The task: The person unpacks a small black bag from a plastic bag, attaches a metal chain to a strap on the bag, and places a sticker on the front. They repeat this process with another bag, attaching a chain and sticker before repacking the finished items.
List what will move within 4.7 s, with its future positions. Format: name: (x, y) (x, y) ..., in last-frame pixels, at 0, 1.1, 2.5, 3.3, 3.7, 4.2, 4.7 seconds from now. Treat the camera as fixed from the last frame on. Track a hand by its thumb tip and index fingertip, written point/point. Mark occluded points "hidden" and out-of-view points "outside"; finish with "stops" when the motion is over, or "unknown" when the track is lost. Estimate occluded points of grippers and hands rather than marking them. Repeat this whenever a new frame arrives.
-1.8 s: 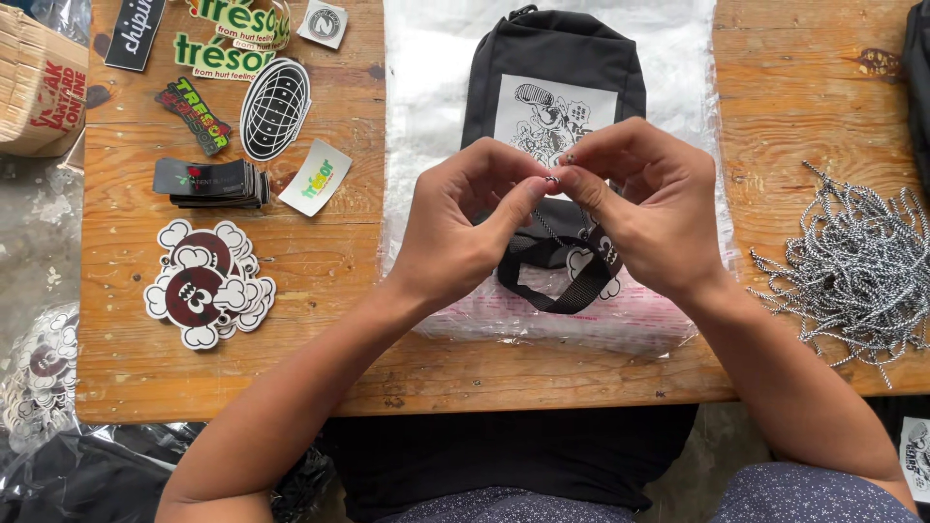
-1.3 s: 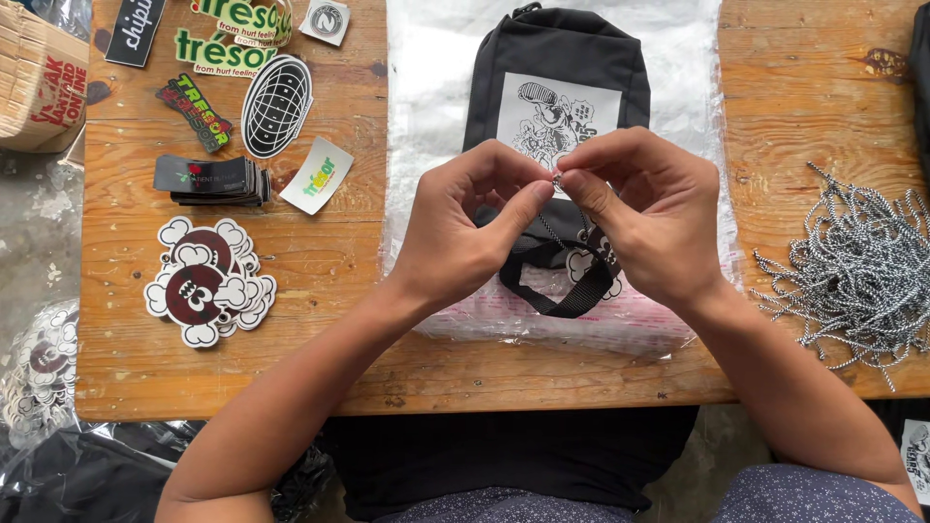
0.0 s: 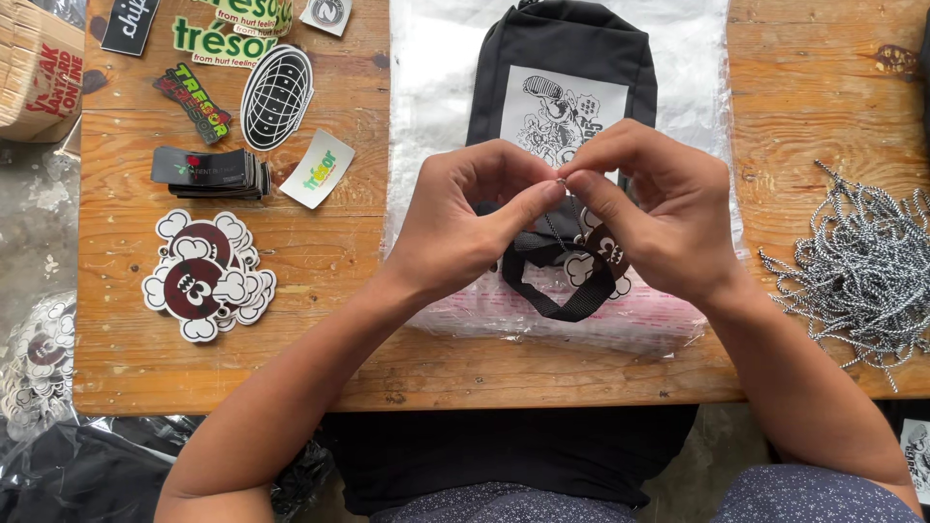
skull and crossbones tag: (603, 251) (583, 272) (587, 263) (575, 278) (566, 280) (572, 269) (575, 263)
left hand: (562, 190)/(557, 192) (562, 197)/(573, 200) (563, 197)/(566, 193) (552, 190)/(549, 206) (550, 191)/(537, 212) (548, 192)/(542, 206) (546, 186)/(539, 205)
right hand: (573, 178)/(573, 172) (570, 201)/(576, 186) (572, 190)/(574, 202) (560, 193)/(569, 194) (559, 189)/(566, 203) (565, 190)/(565, 187) (555, 193)/(568, 195)

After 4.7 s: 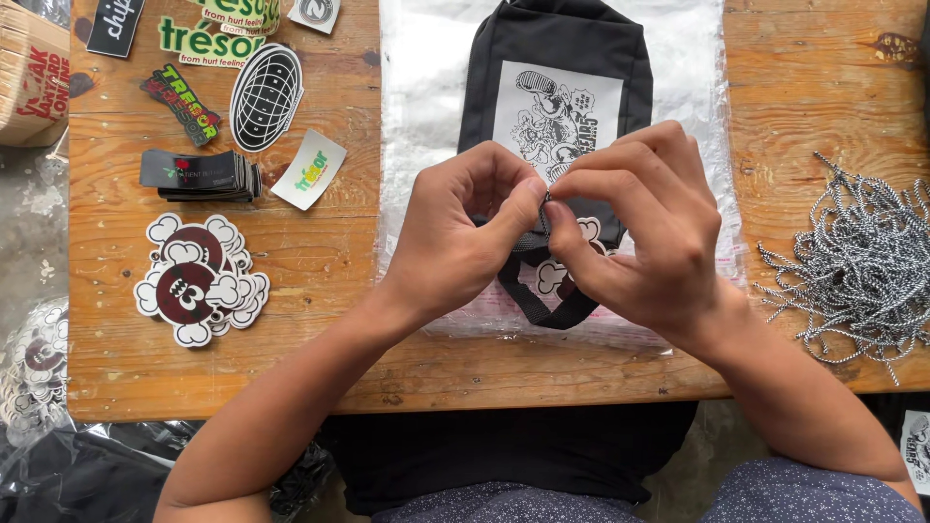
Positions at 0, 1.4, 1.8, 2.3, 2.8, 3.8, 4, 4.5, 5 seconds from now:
skull and crossbones tag: (573, 261) (565, 263) (566, 268) (571, 271) (568, 271) (618, 233) (609, 214) (562, 182) (561, 169)
silver ball chain: (546, 212) (551, 197) (557, 203) (561, 209) (565, 217) (549, 269) (539, 255) (523, 241) (548, 238)
left hand: (542, 183)/(534, 202) (547, 179)/(541, 191) (549, 188)/(541, 198) (547, 198)/(540, 206) (532, 201)/(546, 205) (503, 213)/(500, 209) (497, 216)/(490, 212) (499, 166)/(478, 134) (504, 149)/(461, 97)
right hand: (551, 190)/(564, 192) (567, 183)/(574, 179) (570, 189)/(584, 194) (582, 201)/(599, 213) (591, 200)/(593, 215) (587, 216)/(583, 182) (578, 195)/(593, 173) (569, 114)/(591, 97) (625, 117)/(659, 113)

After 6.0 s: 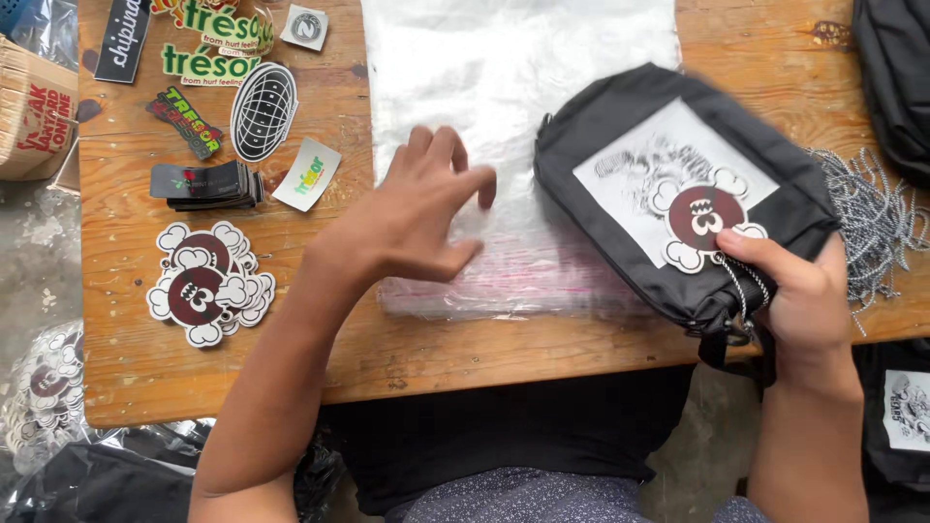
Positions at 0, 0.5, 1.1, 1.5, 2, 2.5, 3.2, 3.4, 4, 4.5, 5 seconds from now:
black pouch with white cartoon patch: (683, 196) (760, 229) (719, 289) (658, 173) (599, 108) (574, 98) (585, 101) (587, 108) (595, 134) (598, 96) (585, 92)
skull and crossbones tag: (706, 219) (787, 261) (755, 317) (671, 203) (611, 139) (576, 131) (582, 115) (585, 115) (570, 157) (576, 113) (573, 121)
silver ball chain: (744, 288) (834, 343) (814, 403) (685, 278) (627, 218) (582, 226) (579, 188) (579, 186) (571, 213) hidden hidden
clear plastic bag: (523, 145) (534, 153) (573, 148) (588, 152) (567, 141) (562, 152) (553, 158) (553, 154) stops
left hand: (479, 248)/(483, 207) (533, 192)/(527, 193) (586, 178)/(581, 182) (650, 250)/(660, 241) (579, 198)/(581, 198) (565, 227)/(570, 225) (521, 313)/(510, 261) (457, 301)/(457, 263) (438, 308)/(452, 275) (439, 298)/(441, 291) (492, 306)/(468, 245)
right hand: (723, 233)/(747, 179) (824, 284)/(861, 216) (805, 345)/(816, 295) (698, 241)/(716, 191) (645, 181)/(654, 137) (607, 195)/(619, 146) (595, 277)/(585, 199) (606, 203)/(624, 168) (658, 269)/(687, 205) (605, 234)/(696, 174) (689, 287)/(689, 280)

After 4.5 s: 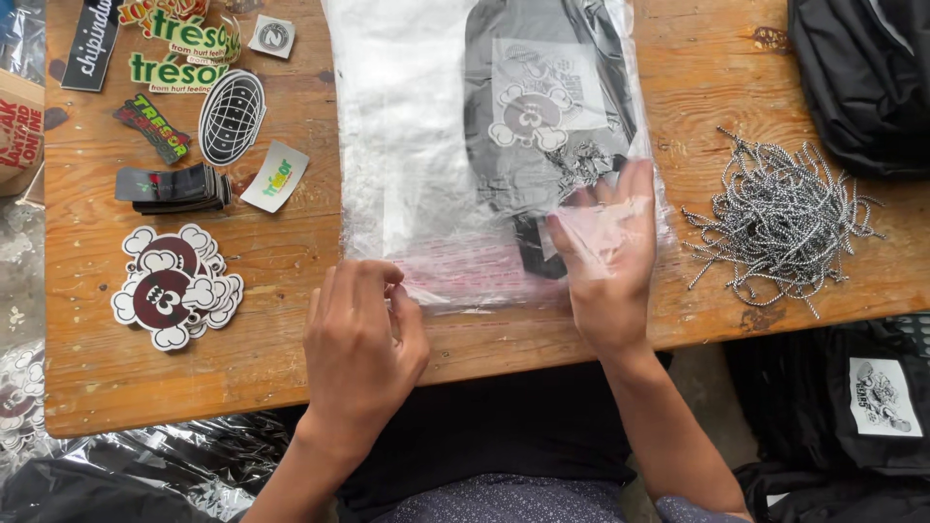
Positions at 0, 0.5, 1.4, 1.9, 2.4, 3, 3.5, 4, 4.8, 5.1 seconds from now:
clear plastic bag: (497, 148) (499, 145) (481, 130) (312, 131) (386, 135) (488, 157) (480, 149) (472, 112) (478, 120) (496, 124)
white trésor sticker: (276, 176) (276, 176) (276, 176) (257, 189) (383, 80) (597, 320) (549, 175) (571, 124) (561, 87) (561, 87)
left hand: (396, 294)/(398, 286) (443, 297)/(417, 236) (481, 181)/(465, 120) (398, 285)/(410, 265) (444, 223)/(440, 189) (498, 263)/(498, 256) (516, 222)/(511, 225) (517, 242)/(530, 246) (521, 287)/(543, 228) (460, 282)/(499, 232)
right hand: (556, 227)/(640, 168) (625, 268)/(627, 263) (504, 130)/(517, 71) (255, 232)/(248, 191) (372, 81)/(373, 83) (633, 333)/(610, 316) (513, 265)/(547, 185) (488, 160)/(554, 162) (492, 239)/(540, 151) (538, 334)/(592, 252)

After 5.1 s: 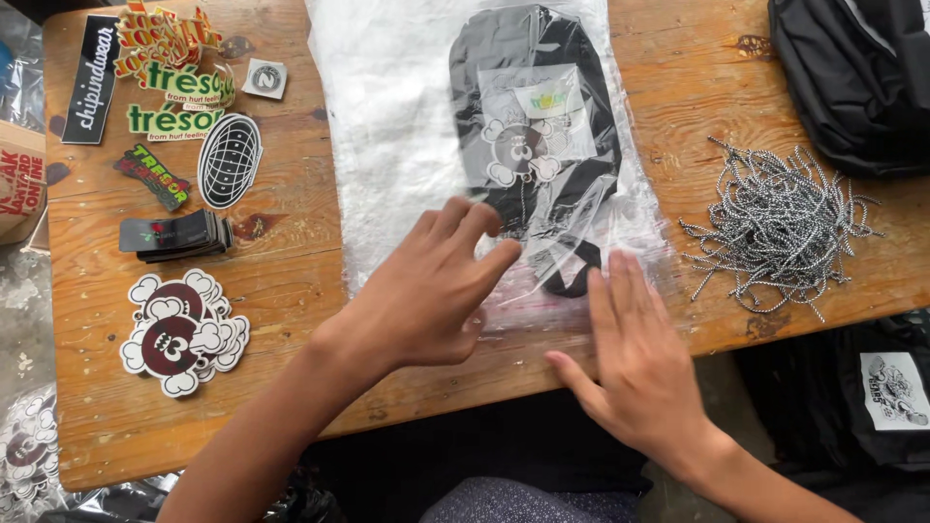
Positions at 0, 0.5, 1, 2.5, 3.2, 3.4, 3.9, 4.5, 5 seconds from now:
black pouch with white cartoon patch: (533, 122) (533, 122) (533, 122) (533, 122) (533, 122) (533, 122) (604, 63) (220, 442) outside
clear plastic bag: (491, 154) (503, 167) (492, 153) (489, 149) (479, 141) (483, 139) (555, 70) (156, 520) outside
left hand: (466, 310)/(501, 259) (390, 367)/(468, 286) (407, 293)/(426, 287) (405, 196)/(386, 174) (464, 245)/(471, 184) (473, 228)/(473, 176) (325, 243)/(277, 172) outside outside
right hand: (547, 356)/(594, 273) (663, 308)/(659, 256) (692, 247)/(642, 244) (622, 164)/(633, 153) (597, 204)/(599, 167) (563, 235)/(603, 153) (656, 84)/(703, 16) (70, 461)/(50, 445) outside

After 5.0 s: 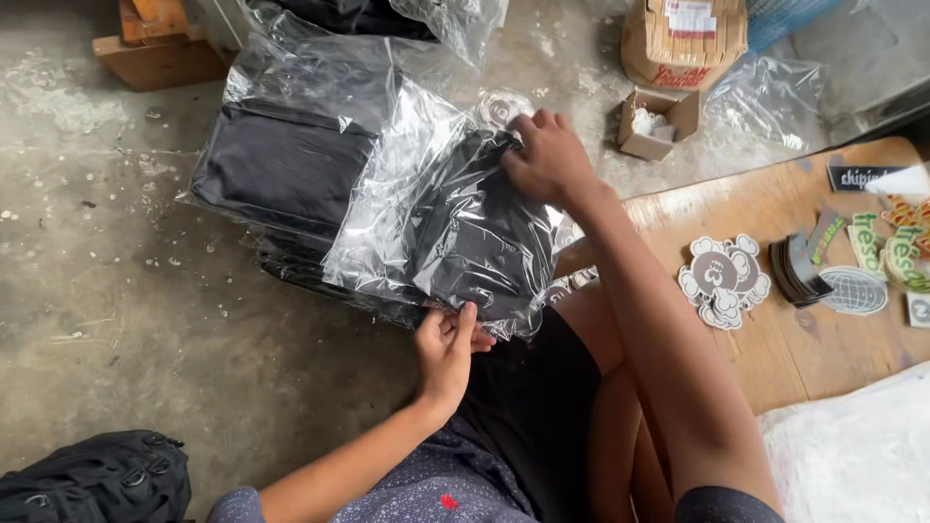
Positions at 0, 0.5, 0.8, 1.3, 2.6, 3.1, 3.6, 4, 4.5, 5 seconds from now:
left hand: (472, 305)/(473, 319) (464, 294)/(504, 343) (498, 301)/(537, 359) outside outside outside outside outside outside outside
right hand: (508, 157)/(512, 131) (439, 198)/(465, 145) (492, 187)/(506, 142) outside outside outside outside outside outside outside

